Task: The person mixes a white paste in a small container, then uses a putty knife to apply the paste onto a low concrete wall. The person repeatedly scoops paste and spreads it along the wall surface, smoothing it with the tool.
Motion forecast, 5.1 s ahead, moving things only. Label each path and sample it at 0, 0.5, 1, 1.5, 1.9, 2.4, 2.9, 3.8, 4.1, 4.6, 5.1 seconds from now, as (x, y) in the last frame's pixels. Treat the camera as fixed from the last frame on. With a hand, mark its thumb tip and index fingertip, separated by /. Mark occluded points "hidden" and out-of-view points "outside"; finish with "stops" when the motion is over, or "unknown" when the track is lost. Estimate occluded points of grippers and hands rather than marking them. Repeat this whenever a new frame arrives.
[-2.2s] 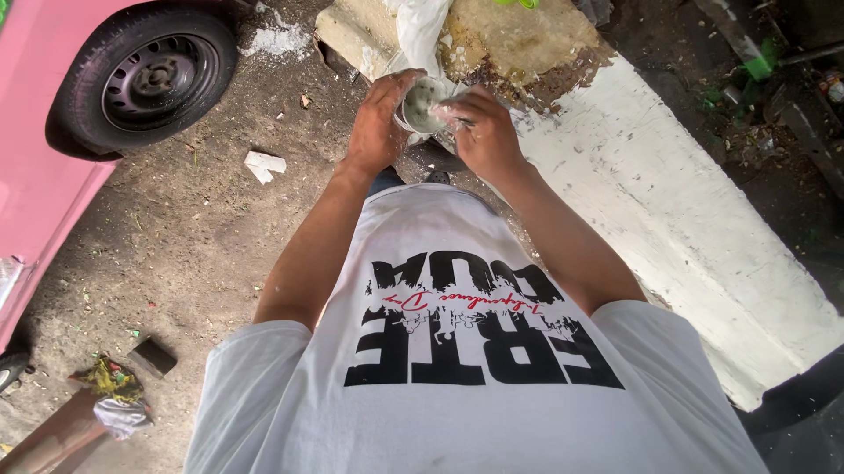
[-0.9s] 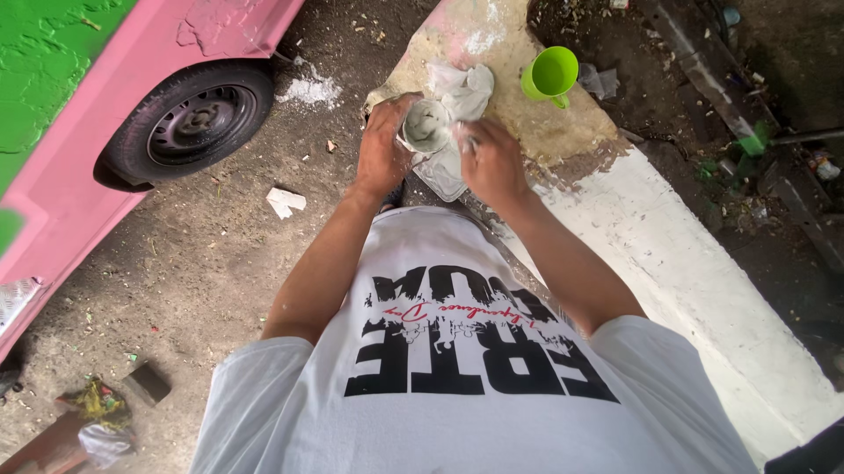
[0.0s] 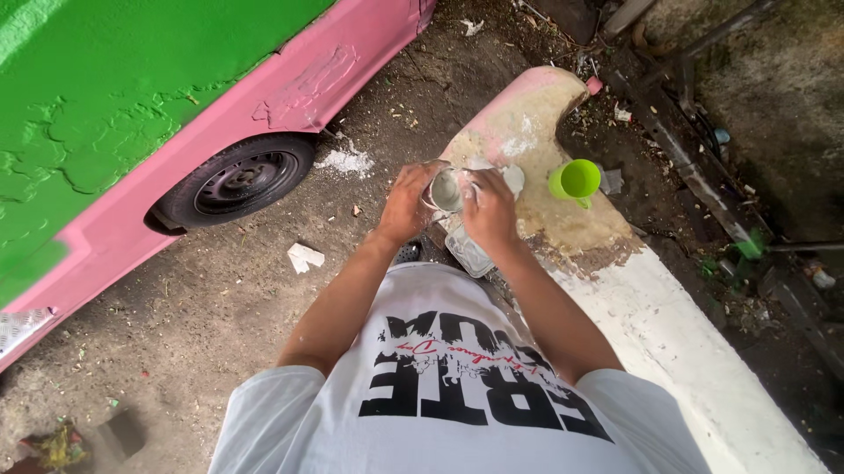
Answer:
small can of white paste: (446, 191) (444, 189) (454, 187) (455, 194) (459, 194) (462, 193) (463, 194) (484, 208) (519, 234) (590, 342) (605, 473)
long thin stirring knife: (470, 191) (465, 196) (481, 217) (500, 205) (498, 209) (492, 223) (500, 213) (512, 225) (537, 294) (579, 408) outside
left hand: (435, 202)/(440, 162) (437, 200)/(436, 163) (446, 203)/(452, 161) (448, 205)/(451, 164) (452, 211)/(457, 168) (454, 208)/(466, 167) (448, 201)/(474, 167) (463, 210)/(499, 183) (509, 255)/(538, 216) (569, 356)/(614, 336) outside
right hand: (468, 186)/(465, 177) (464, 196)/(458, 186) (481, 210)/(468, 202) (489, 203)/(478, 198) (496, 209)/(486, 205) (490, 215)/(479, 208) (499, 209)/(489, 200) (513, 227)/(510, 214) (501, 270)/(502, 250) (583, 372)/(602, 361) outside

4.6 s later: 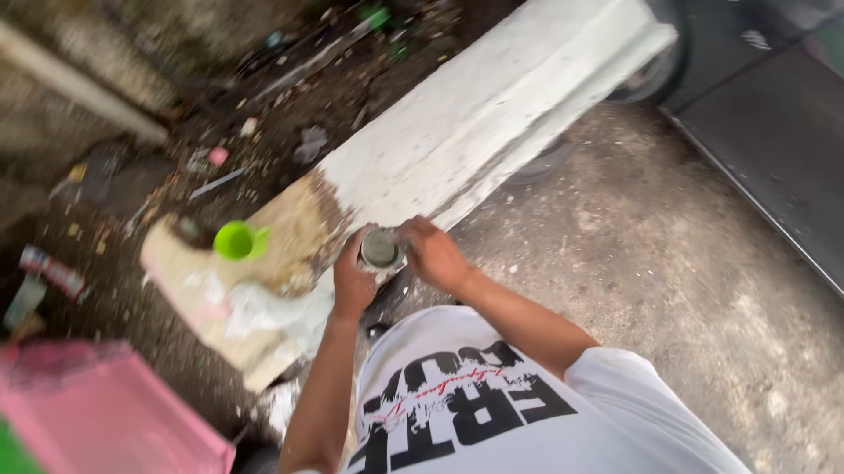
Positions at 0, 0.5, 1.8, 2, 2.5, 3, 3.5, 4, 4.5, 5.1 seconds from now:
small can of white paste: (381, 248) (515, 223) (640, 281) (684, 321) (788, 395) (785, 379) (732, 296) (614, 207) (565, 180) (563, 129)
long thin stirring knife: (439, 261) (544, 222) (645, 303) (722, 336) (838, 418) (833, 398) (757, 310) (645, 218) (602, 168) (596, 114)
left hand: (397, 264)/(372, 228) (522, 240)/(516, 203) (629, 306)/(659, 265) (672, 347)/(704, 309) (780, 424)/(808, 382) (778, 407)/(803, 363) (728, 322)/(751, 276) (623, 232)/(620, 186) (578, 202)/(559, 161) (580, 139)/(552, 114)
right hand: (410, 253)/(397, 238) (541, 226)/(540, 215) (641, 306)/(644, 299) (716, 338)/(717, 329) (834, 416)/(831, 411) (827, 401)/(827, 394) (752, 314)/(755, 304) (648, 218)/(646, 208) (600, 174)/(595, 165) (600, 118)/(589, 112)

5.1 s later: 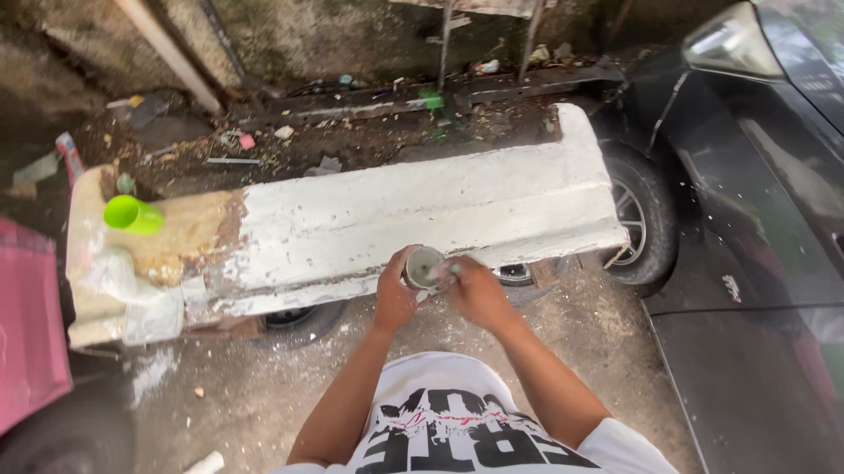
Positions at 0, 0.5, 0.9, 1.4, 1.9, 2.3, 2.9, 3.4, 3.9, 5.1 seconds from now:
small can of white paste: (423, 267) (394, 241) (349, 218) (307, 208) (276, 231) (237, 264) (105, 296) (94, 306) (93, 304) (178, 272)
long thin stirring knife: (447, 270) (421, 221) (358, 191) (325, 195) (282, 207) (245, 270) (121, 273) (57, 304) (112, 293) (200, 218)
left hand: (436, 284)/(419, 249) (407, 252)/(379, 216) (358, 233)/(334, 192) (320, 223)/(293, 185) (291, 242)/(251, 212) (246, 272)/(204, 251) (108, 310)/(59, 284) (103, 325)/(57, 292) (99, 322)/(71, 284) (175, 283)/(146, 260)
right hand: (448, 275)/(441, 264) (420, 232)/(409, 230) (367, 208)/(358, 206) (335, 206)/(327, 205) (295, 221)/(292, 220) (282, 268)/(249, 274) (166, 267)/(168, 265) (122, 292)/(94, 300) (183, 279)/(148, 287) (231, 273)/(234, 275)

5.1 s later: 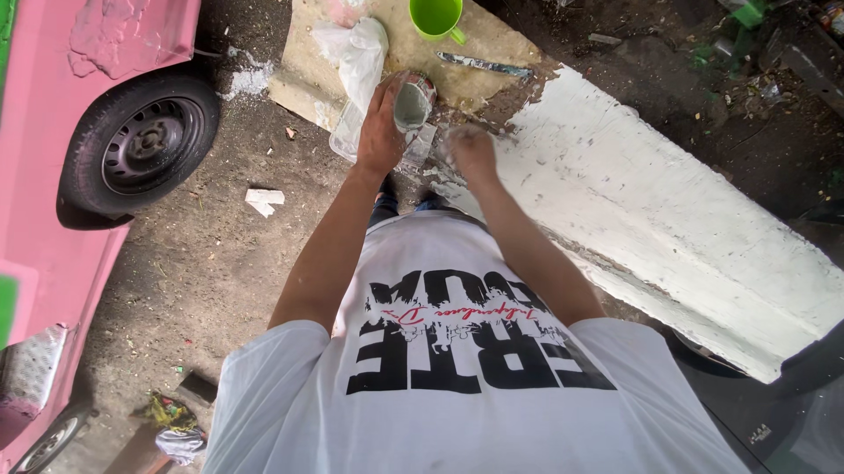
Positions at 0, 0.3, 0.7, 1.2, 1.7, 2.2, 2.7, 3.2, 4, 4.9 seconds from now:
small can of white paste: (413, 103) (408, 102) (414, 101) (429, 146) stops
flat putty scraper: (422, 144) (422, 144) (434, 143) (482, 154) (437, 140) (426, 143) (440, 143) (457, 145) (351, 150) (552, 236)
square clear plastic lid: (348, 134) (348, 134) (348, 134) (348, 134) (348, 134) (348, 134) (348, 134) (371, 139) (308, 138) (519, 199)
left hand: (407, 119)/(401, 74) (376, 132)/(383, 85) (388, 122)/(403, 72) (415, 156)/(426, 120) (414, 159)/(426, 120) (406, 152)/(425, 119) (387, 162)/(381, 126) (356, 154)/(346, 139) (276, 128)/(289, 97) (495, 189)/(501, 177)
right hand: (450, 134)/(449, 134) (418, 154)/(439, 153) (437, 151)/(445, 156) (489, 169)/(494, 166) (448, 158)/(437, 137) (442, 156)/(433, 145) (457, 134)/(459, 127) (472, 148)/(476, 131) (402, 155)/(378, 153) (525, 238)/(531, 218)

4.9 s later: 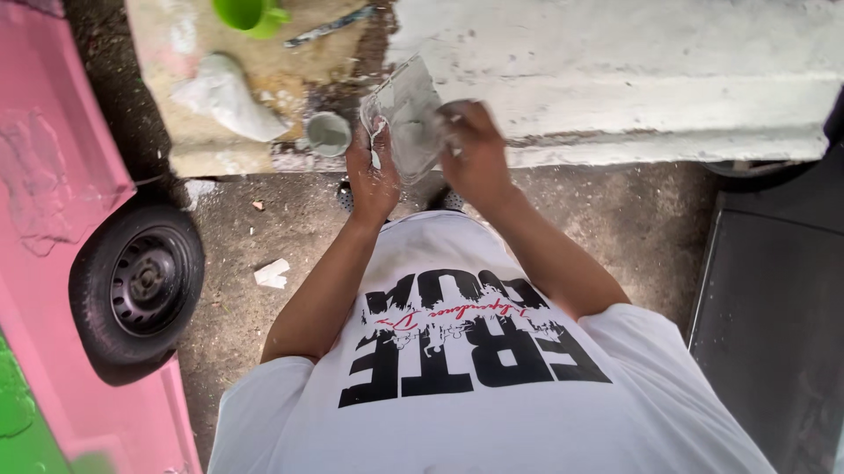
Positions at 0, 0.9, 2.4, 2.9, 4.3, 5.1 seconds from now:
flat putty scraper: (438, 129) (583, 136) (586, 146) (577, 144) (731, 231) (727, 211)
square clear plastic lid: (404, 118) (788, 69) (688, 84) (711, 118) outside outside
left hand: (381, 126)/(386, 113) (533, 113)/(533, 102) (530, 82)/(532, 77) (538, 127)/(534, 127) (661, 169)/(653, 157) (636, 181)/(636, 168)
right hand: (440, 153)/(426, 129) (575, 147)/(577, 142) (599, 159)/(597, 140) (573, 158)/(582, 144) (729, 236)/(737, 229) (727, 218)/(734, 203)

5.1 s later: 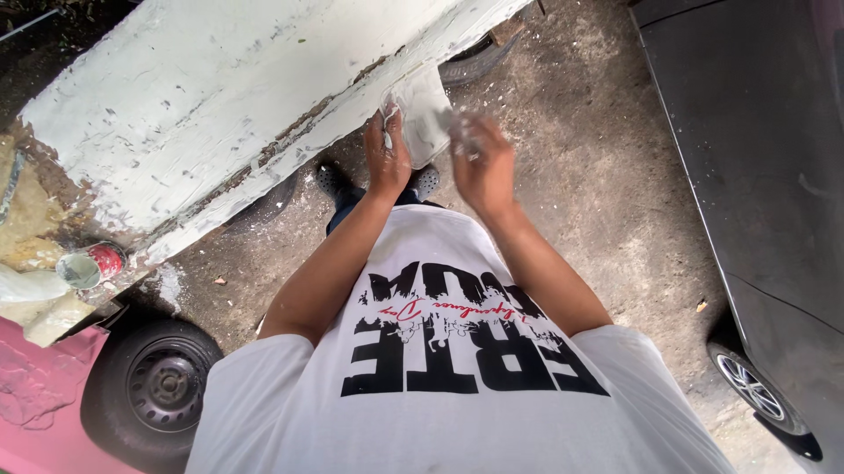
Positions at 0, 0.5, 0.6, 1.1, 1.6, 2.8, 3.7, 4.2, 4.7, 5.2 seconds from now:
flat putty scraper: (452, 124) (485, 106) (495, 103) (509, 92) (543, 10) outside outside outside outside outside
square clear plastic lid: (419, 115) (425, 106) (432, 103) (461, 83) (444, 14) outside outside outside outside (522, 69)
left hand: (399, 121)/(396, 105) (391, 103)/(390, 89) (400, 103)/(396, 87) (444, 96)/(443, 79) (416, 17)/(410, 8) (426, 11)/(407, 1) (407, 9)/outside outside (426, 18)/(408, 11) (539, 109)/(510, 102)
right hand: (460, 131)/(454, 111) (488, 118)/(483, 116) (505, 108)/(500, 105) (514, 97)/(516, 88) (565, 11)/(556, 4) outside outside outside outside outside

